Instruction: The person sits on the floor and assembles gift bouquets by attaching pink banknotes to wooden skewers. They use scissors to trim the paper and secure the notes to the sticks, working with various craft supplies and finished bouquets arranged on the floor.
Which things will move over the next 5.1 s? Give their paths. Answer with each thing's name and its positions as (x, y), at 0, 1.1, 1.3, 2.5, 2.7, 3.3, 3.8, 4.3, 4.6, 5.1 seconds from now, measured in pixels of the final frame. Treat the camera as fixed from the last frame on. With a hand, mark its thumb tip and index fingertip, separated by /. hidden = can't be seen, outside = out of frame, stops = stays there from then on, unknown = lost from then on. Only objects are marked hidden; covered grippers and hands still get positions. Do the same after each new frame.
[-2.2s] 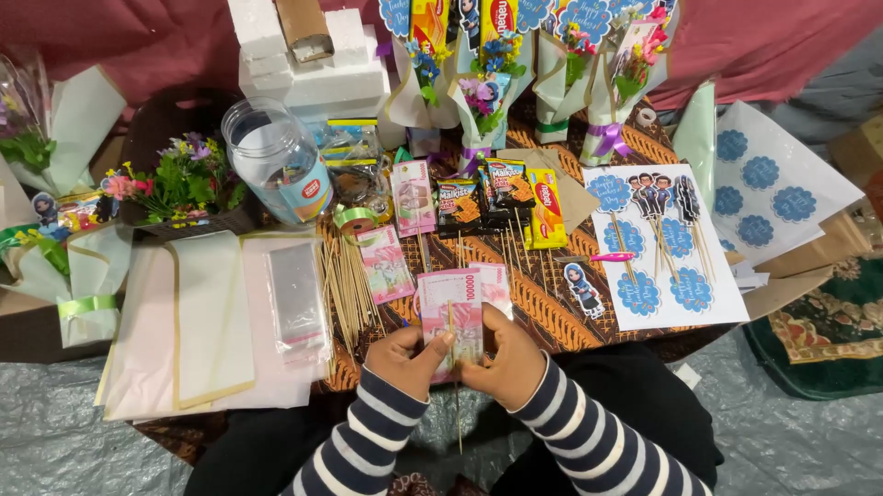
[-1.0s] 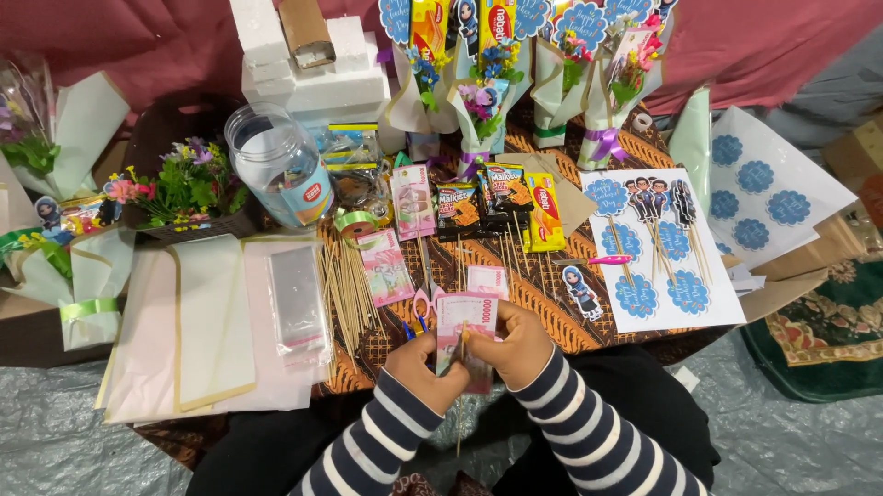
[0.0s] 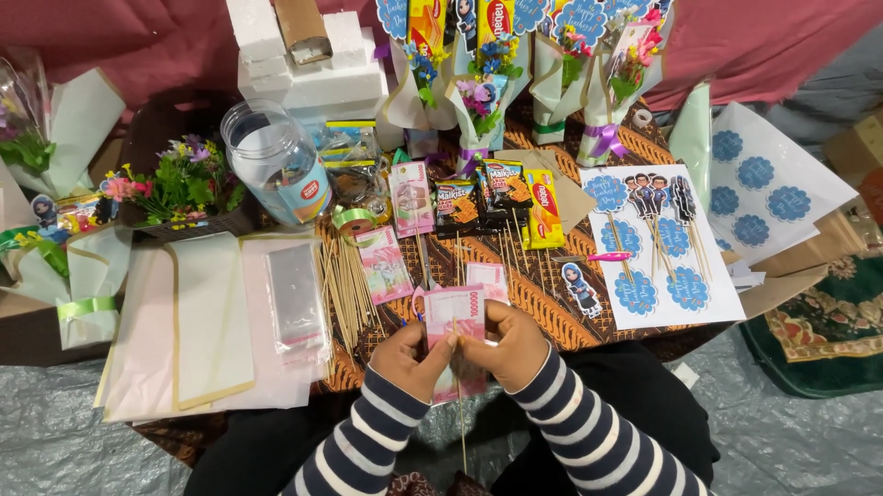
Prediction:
pink banknote on a wooden skewer: (457, 342) (439, 310) (420, 304) (396, 302) (426, 306) (458, 352) (437, 335) (397, 273) (392, 279) (359, 279)
left hand: (451, 341)/(441, 357) (440, 342)/(434, 336) (433, 335)/(430, 335) (389, 294)/(382, 292) (419, 294)/(415, 300) (452, 334)/(437, 363) (427, 325)/(410, 348) (303, 308)/(298, 262) (405, 316)/(401, 307) (361, 293)/(357, 280)
right hand: (460, 347)/(455, 326) (462, 354)/(463, 307) (451, 364)/(452, 306) (449, 359)/(453, 357) (455, 354)/(459, 353) (456, 336)/(463, 337) (446, 357)/(446, 353) (448, 365)/(441, 359) (444, 367)/(436, 362) (432, 360)/(424, 352)

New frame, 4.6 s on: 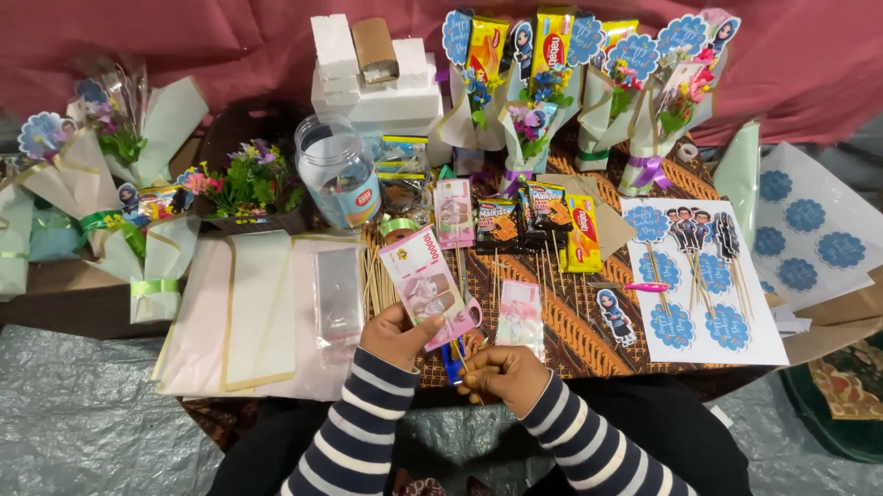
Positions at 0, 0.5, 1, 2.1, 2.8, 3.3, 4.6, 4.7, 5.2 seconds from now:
pink banknote on a wooden skewer: (429, 288) (397, 285) (407, 256) (466, 293) (480, 315) (485, 319) (466, 310) (465, 312) (446, 290)
left hand: (439, 323)/(435, 315) (399, 298)/(396, 286) (393, 267)/(380, 236) (465, 331)/(459, 314) (476, 333)/(472, 337) (481, 335)/(474, 342) (458, 309)/(460, 307) (456, 308)/(458, 308) (452, 306)/(447, 302)
right hand: (470, 379)/(462, 372) (458, 371)/(451, 362) (461, 341)/(453, 334) (480, 323)/(481, 316) (483, 318)/(482, 321) (482, 317)/(477, 315) (475, 323)/(471, 319) (475, 321)/(470, 320) (469, 329)/(470, 332)

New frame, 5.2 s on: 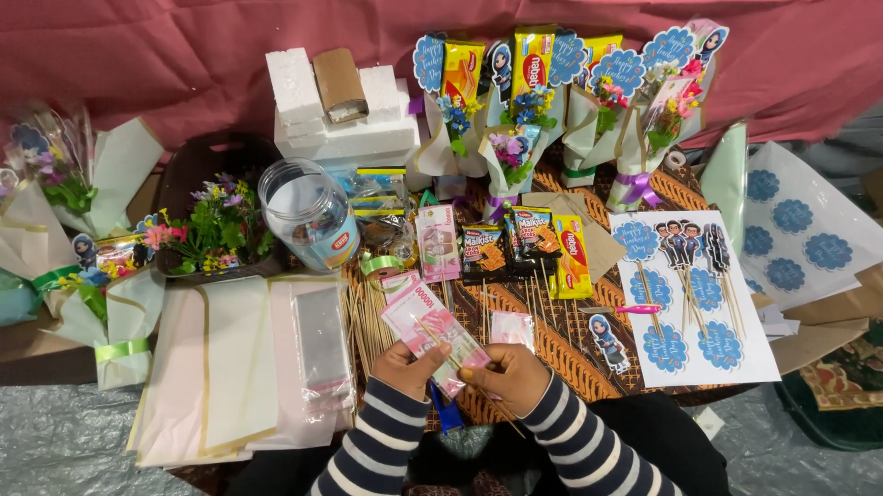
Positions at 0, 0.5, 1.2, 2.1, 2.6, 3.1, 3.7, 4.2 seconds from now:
pink banknote on a wooden skewer: (436, 339) (399, 314) (436, 240) stops
pink banknote in a clear sleeve: (512, 336) (512, 336) (512, 336) (512, 336) (512, 336) (513, 367) (304, 364) (287, 373)
left hand: (444, 353)/(439, 348) (430, 341)/(422, 340) (375, 304)/(333, 273) (356, 303)/(347, 288) (393, 319)/(391, 309) (430, 374)/(435, 373) (287, 359)/(323, 332) (284, 376)/(280, 346)
right hand: (465, 377)/(465, 379) (468, 381)/(467, 378) (460, 340)/(456, 339) (519, 365)/(521, 345) (508, 400)/(510, 384) (532, 377)/(531, 374) (425, 400)/(424, 390) (382, 406)/(407, 410)

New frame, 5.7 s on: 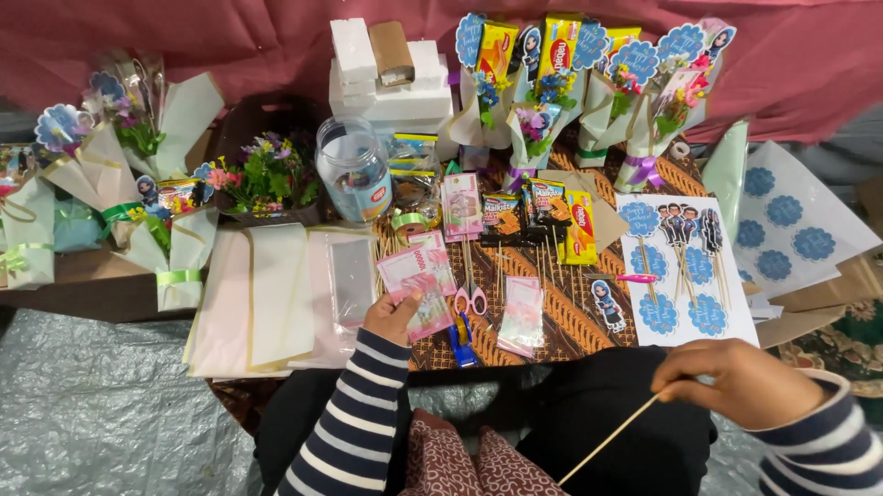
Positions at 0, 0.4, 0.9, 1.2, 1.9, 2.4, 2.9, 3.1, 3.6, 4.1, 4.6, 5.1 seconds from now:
pink banknote in a clear sleeve: (415, 293) (422, 298) (435, 301) (434, 301) (435, 299) (438, 300) (441, 302) (440, 305) (413, 286) (467, 298) stops
wooden skewer: (610, 438) (551, 415) (476, 377) (463, 359) (448, 334) (451, 336) (453, 338) (453, 341) (431, 328) (484, 343) stops
left hand: (415, 299)/(416, 298) (420, 306)/(420, 302) (433, 311)/(433, 303) (438, 312)/(434, 299) (436, 311)/(436, 299) (439, 311)/(440, 299) (447, 311)/(439, 300) (448, 310)/(440, 301) (421, 293)/(410, 287) (468, 304)/(462, 290) stops
right hand: (669, 399)/(658, 392) (561, 380)/(548, 333) (481, 390)/(470, 382) (468, 374)/(461, 367) (462, 369)/(455, 363) (461, 358)/(455, 344) (453, 344)/(451, 338) (452, 344)/(451, 340) (518, 326)/(513, 321) (473, 351)/(474, 350) (471, 356)/(474, 360) (475, 376)/(477, 377)

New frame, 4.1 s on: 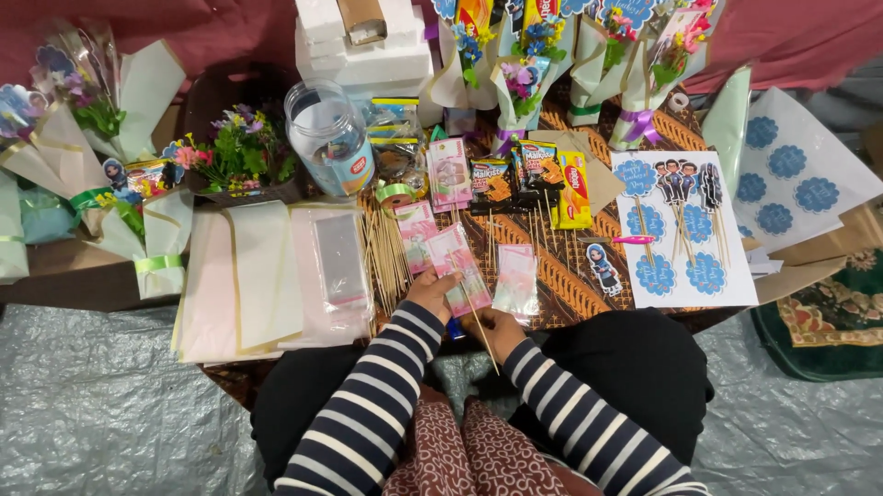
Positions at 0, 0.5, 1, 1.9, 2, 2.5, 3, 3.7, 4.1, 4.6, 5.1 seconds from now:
wooden skewer: (476, 317) (477, 318) (475, 317) (485, 310) (484, 308) (493, 300) (494, 302) (495, 304) stops
blue tape dispenser: (455, 325) (455, 325) (455, 325) (466, 325) (466, 326) (469, 324) (476, 318) stops
left hand: (458, 277)/(452, 263) (460, 279)/(452, 264) (464, 276)/(457, 262) (462, 267)/(457, 249) (460, 266)/(455, 247) (463, 264)/(459, 247) (462, 268)/(458, 249) stops
right hand: (465, 326)/(467, 324) (463, 331)/(467, 335) (469, 351)/(471, 351) (478, 345)/(476, 342) (476, 346)/(475, 343) (474, 352)/(469, 350) (483, 341)/(480, 337) (490, 351)/(487, 348) (488, 351)/(485, 350) (477, 348)/(480, 347) (477, 349)/(479, 347)

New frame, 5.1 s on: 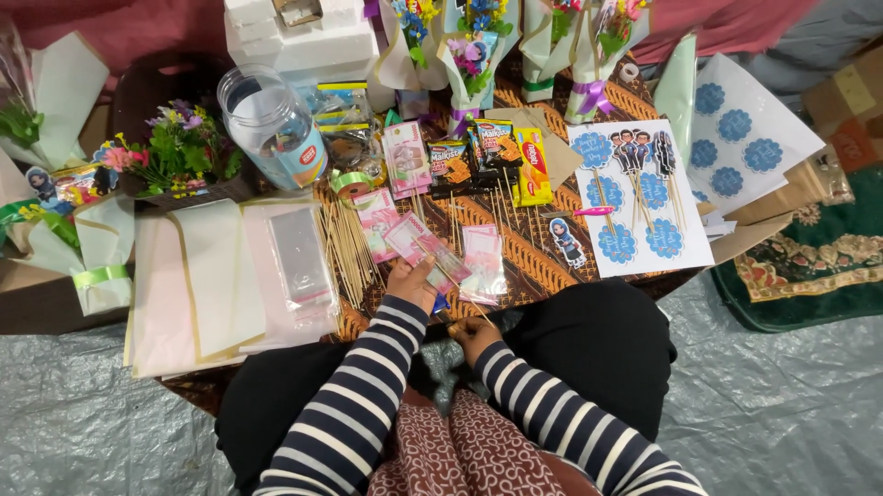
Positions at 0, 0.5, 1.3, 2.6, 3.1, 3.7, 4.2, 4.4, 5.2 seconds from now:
pink banknote in a clear sleeve: (426, 252) (431, 249) (429, 248) (412, 254) (447, 291) (513, 315) (481, 288) (463, 272) (460, 289)
wooden skewer: (462, 292) (466, 290) (464, 288) (423, 298) (442, 339) (499, 365) (479, 339) (468, 323) (461, 329)
blue tape dispenser: (439, 302) (441, 299) (439, 300) (416, 260) stops
left hand: (435, 255)/(426, 238) (432, 257)/(423, 247) (430, 255)/(424, 241) (413, 270)/(400, 235) (443, 306)/(438, 271) (501, 357)/(498, 353) (477, 332)/(475, 325) (466, 317)/(462, 309) (462, 331)/(465, 318)
right hand: (450, 332)/(452, 330) (446, 329)/(450, 329) (448, 322)/(449, 333) (494, 277)/(526, 202) (449, 277)/(471, 199) (515, 302)/(531, 226) (535, 278)/(532, 241) (536, 278)/(519, 266) (509, 286)/(480, 290)

